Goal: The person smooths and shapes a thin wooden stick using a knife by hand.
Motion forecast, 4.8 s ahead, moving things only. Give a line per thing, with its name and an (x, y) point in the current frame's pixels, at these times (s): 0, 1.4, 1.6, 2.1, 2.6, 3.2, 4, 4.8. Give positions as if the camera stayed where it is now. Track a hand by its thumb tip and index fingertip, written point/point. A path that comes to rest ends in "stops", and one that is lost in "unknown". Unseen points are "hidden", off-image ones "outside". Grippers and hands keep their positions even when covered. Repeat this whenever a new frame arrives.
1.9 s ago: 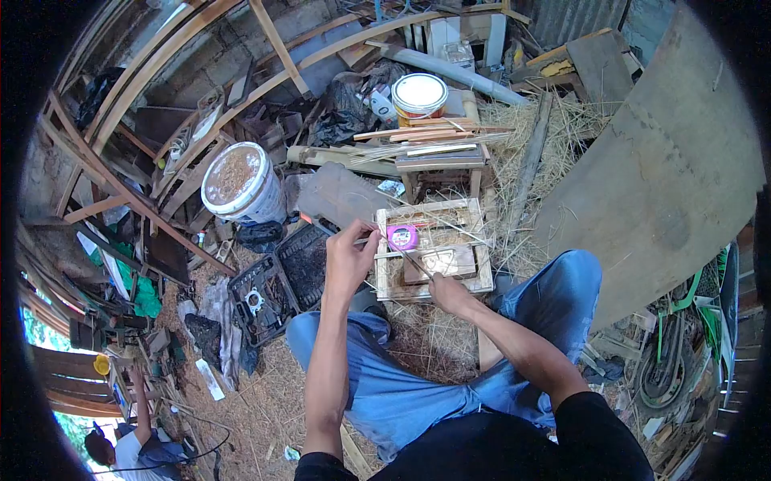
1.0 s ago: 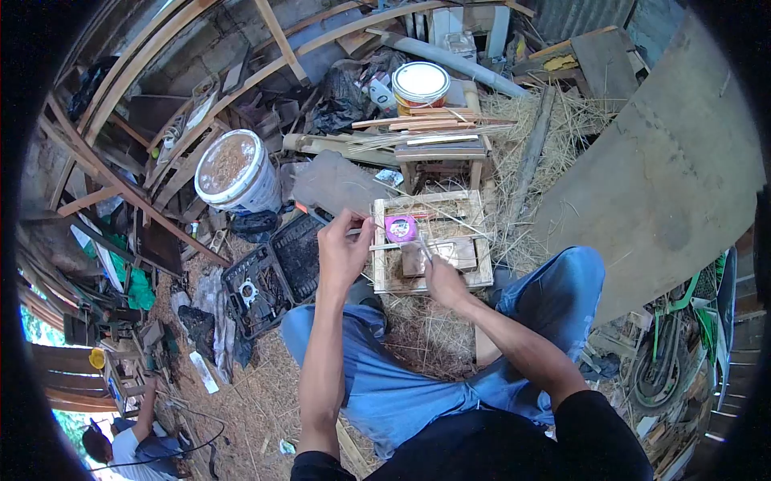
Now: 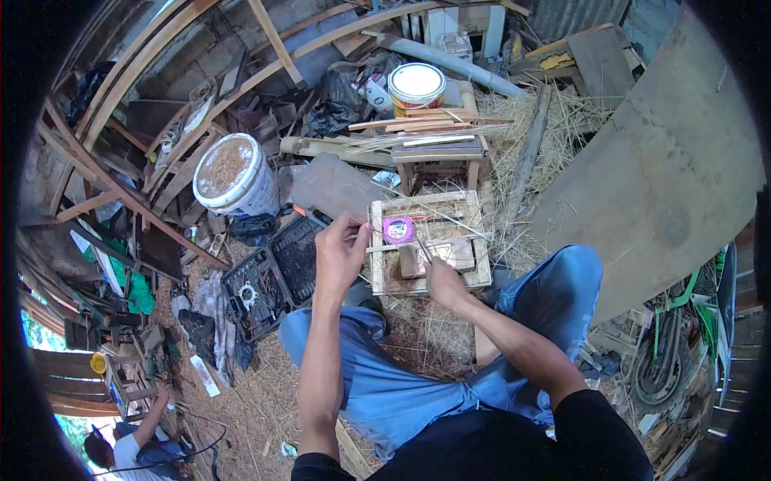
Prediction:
knife with a dark handle: (426, 255) (400, 211) (401, 200) (489, 161) (449, 180) (463, 191) (501, 189) (511, 144)
thin wooden stick: (378, 231) (380, 212) (323, 139) (434, 49) (505, 116) (377, 148) (515, 155) (448, 165)
left hand: (368, 222)/(365, 221) (380, 211)/(390, 208) (365, 205)/(376, 201) (407, 148)/(407, 147) (426, 178)/(428, 170) (363, 165)/(371, 163) (438, 193)/(435, 194) (374, 219)/(377, 225)
right hand: (427, 263)/(433, 267) (394, 233)/(394, 226) (386, 226)/(389, 221) (490, 148)/(479, 137) (441, 170)/(429, 170) (453, 170)/(442, 178) (489, 161)/(471, 174) (501, 117)/(488, 129)

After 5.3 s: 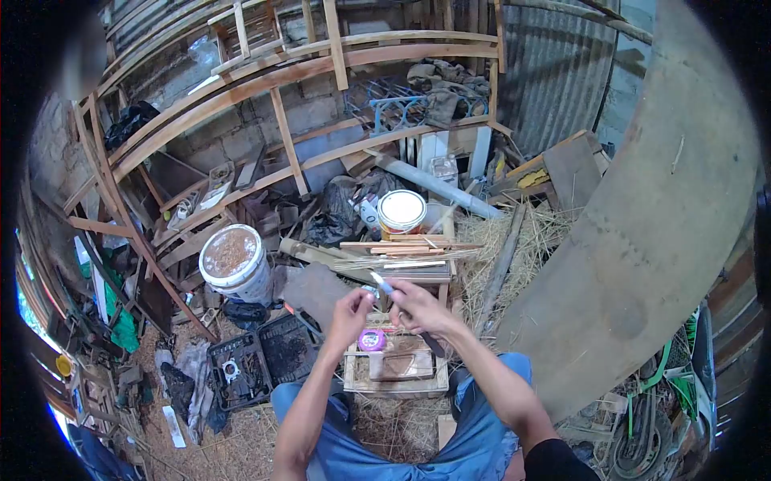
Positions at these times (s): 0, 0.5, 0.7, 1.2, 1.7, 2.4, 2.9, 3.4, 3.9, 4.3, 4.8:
knife with a dark handle: (405, 310) (423, 307) (432, 298) (441, 295) (390, 312) (423, 298) (488, 269) (380, 313) (426, 295) (468, 283) (401, 309)
thin wooden stick: (393, 297) (421, 285) (402, 296) (343, 284) (418, 262) (409, 295) (363, 308) (383, 289) (412, 287) (394, 301) (307, 278)
left hand: (373, 293)/(376, 298) (365, 324)/(369, 325) (345, 327)/(348, 327) (323, 311)/(327, 317) (368, 316)/(374, 321) (364, 338)/(366, 340) (325, 343)/(328, 346) (358, 314)/(359, 308) (350, 330)/(353, 323) (330, 333)/(332, 331) (332, 300)/(336, 297)
right hand: (394, 288)/(385, 283) (411, 282)/(404, 296) (422, 274)/(417, 290) (432, 262)/(419, 280) (381, 299)/(374, 308) (409, 282)/(407, 297) (484, 245)/(473, 256) (371, 290)/(361, 288) (416, 273)/(409, 287) (465, 255)/(455, 268) (386, 305)/(387, 303)

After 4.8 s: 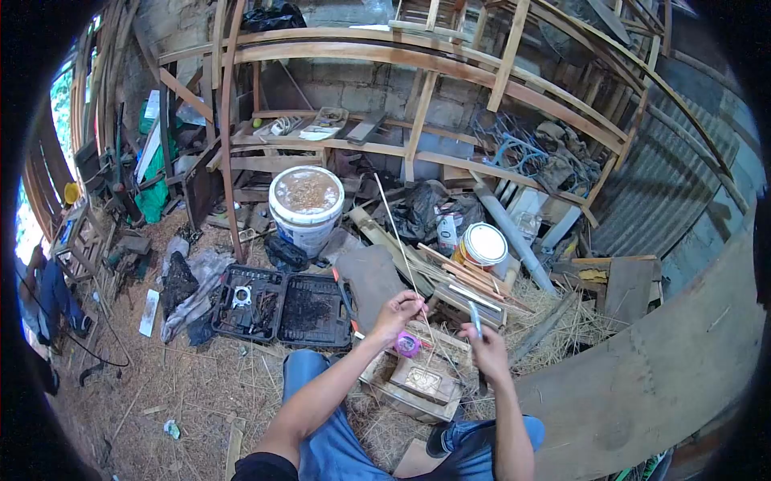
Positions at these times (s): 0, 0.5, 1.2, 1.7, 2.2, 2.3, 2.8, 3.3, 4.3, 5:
knife with a dark handle: (478, 337) (462, 347) (548, 331) (514, 330) (489, 343) (471, 333) (477, 342) (555, 336) (529, 339) (471, 328)
thin wooden stick: (406, 265) (413, 274) (458, 295) (509, 316) (496, 289) (483, 307) (501, 324) (436, 314) (469, 321) (400, 255)
left hand: (420, 298)/(423, 296) (425, 296)/(429, 296) (389, 274)/(386, 264) (431, 324)/(434, 320) (426, 316)/(427, 314) (434, 320)/(435, 319) (436, 336)/(436, 338) (393, 317)/(391, 317) (392, 311)/(401, 309) (429, 304)/(432, 300)
right hand: (470, 327)/(466, 325) (451, 343)/(450, 341) (552, 310)/(540, 318) (511, 312)/(506, 319) (500, 321)/(489, 314) (474, 320)/(466, 310) (477, 325)/(461, 332) (561, 319)/(550, 317) (538, 320)/(523, 322) (457, 325)/(459, 318)

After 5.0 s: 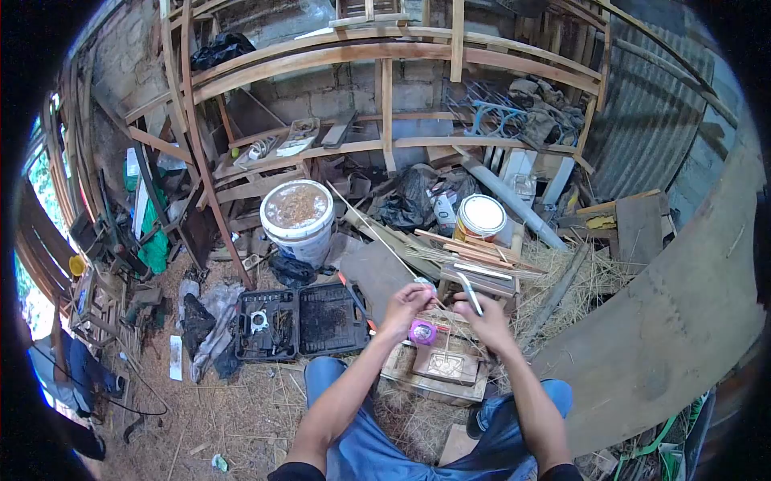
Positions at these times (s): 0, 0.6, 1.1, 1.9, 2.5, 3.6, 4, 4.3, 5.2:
knife with a dark handle: (475, 304) (508, 305) (519, 303) (462, 327) (522, 300) (511, 315) (527, 314) (470, 326) (487, 317)
thin wooden stick: (388, 247) (453, 300) (462, 278) (483, 301) (476, 302) (482, 311) (454, 281) (485, 302) (477, 299)
left hand: (427, 288)/(430, 284) (434, 288)/(427, 276) (423, 303)/(424, 300) (446, 321)/(449, 322) (434, 326)/(437, 325) (434, 328)/(436, 324) (413, 309)/(414, 306) (440, 320)/(441, 315) (429, 316)/(434, 309)
right hand: (459, 304)/(461, 297) (495, 305)/(493, 304) (519, 282)/(511, 284) (459, 312)/(447, 314) (525, 274)/(511, 281) (505, 289)/(493, 302) (526, 283)/(506, 290) (465, 302)/(447, 306) (484, 287)/(467, 294)

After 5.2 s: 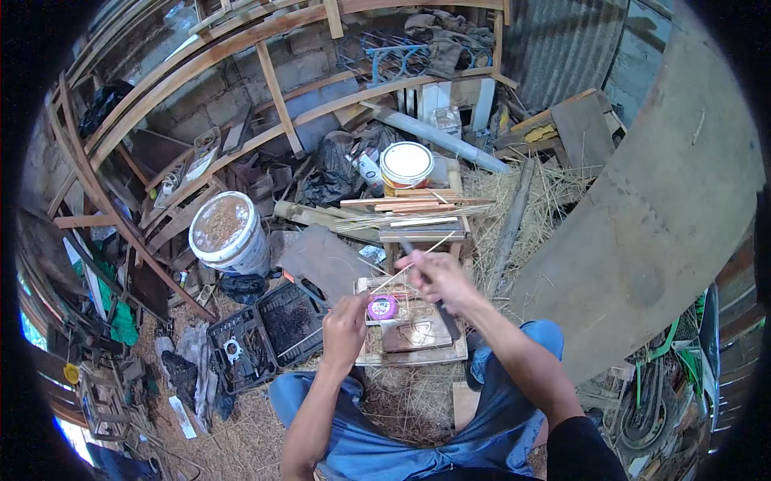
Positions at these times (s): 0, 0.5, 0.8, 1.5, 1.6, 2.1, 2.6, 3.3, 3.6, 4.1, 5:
knife with a dark handle: (428, 283) (412, 296) (451, 260) (443, 264) (441, 266) (411, 286) (407, 301) (454, 277) (485, 248) (407, 292) (449, 272)
thin wooden stick: (410, 266) (417, 262) (410, 272) (393, 276) (386, 275) (373, 270) (401, 270) (443, 256) (437, 263) (422, 261) (446, 257)
left hand: (364, 302)/(365, 293) (374, 297)/(376, 293) (364, 305)/(364, 302) (351, 293)/(351, 289) (332, 284)/(331, 276) (388, 286)/(394, 281) (389, 293)/(394, 289) (377, 313)/(382, 314) (364, 319)/(367, 322) (386, 297)/(390, 298) (367, 309)/(369, 303)
right hand: (412, 251)/(398, 263) (397, 279)/(383, 283) (444, 235)/(432, 249) (435, 263)/(430, 257) (434, 266)/(429, 262) (394, 295)/(394, 296) (396, 276)/(379, 274) (435, 255)/(426, 269) (472, 222)/(462, 234) (403, 283)/(400, 278) (436, 253)/(436, 269)

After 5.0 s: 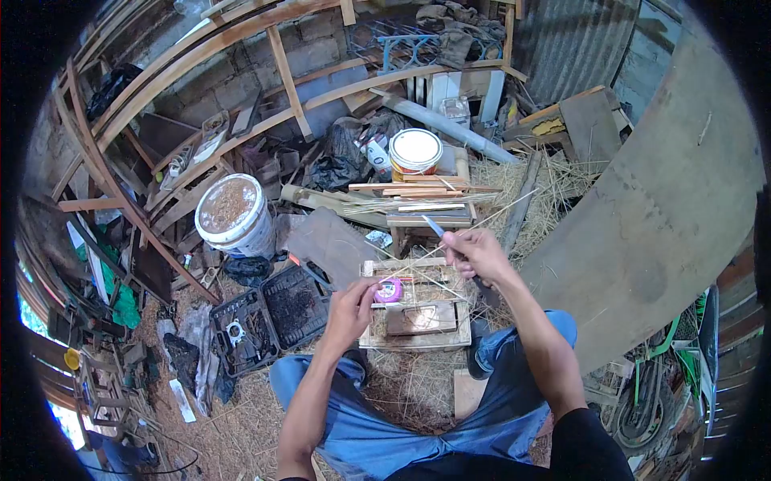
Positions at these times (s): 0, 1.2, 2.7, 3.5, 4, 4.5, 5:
knife with a dark handle: (458, 253) (438, 255) (459, 256) (423, 281) (471, 257) (415, 286) (473, 251)
thin wooden stick: (455, 237) (396, 268) (427, 257) (429, 246) (420, 258) (417, 248) (422, 256)
left hand: (375, 286)/(378, 281) (401, 277)/(400, 273) (381, 291)/(382, 287) (382, 294)/(386, 278) (363, 301)/(371, 285) (381, 282)/(384, 276) (371, 292)/(373, 288)
right hand: (446, 232)/(445, 249) (422, 256)/(422, 254) (444, 232)/(435, 248) (405, 258)/(399, 268) (456, 219)/(451, 232) (405, 265)/(396, 257) (459, 218)/(449, 227)

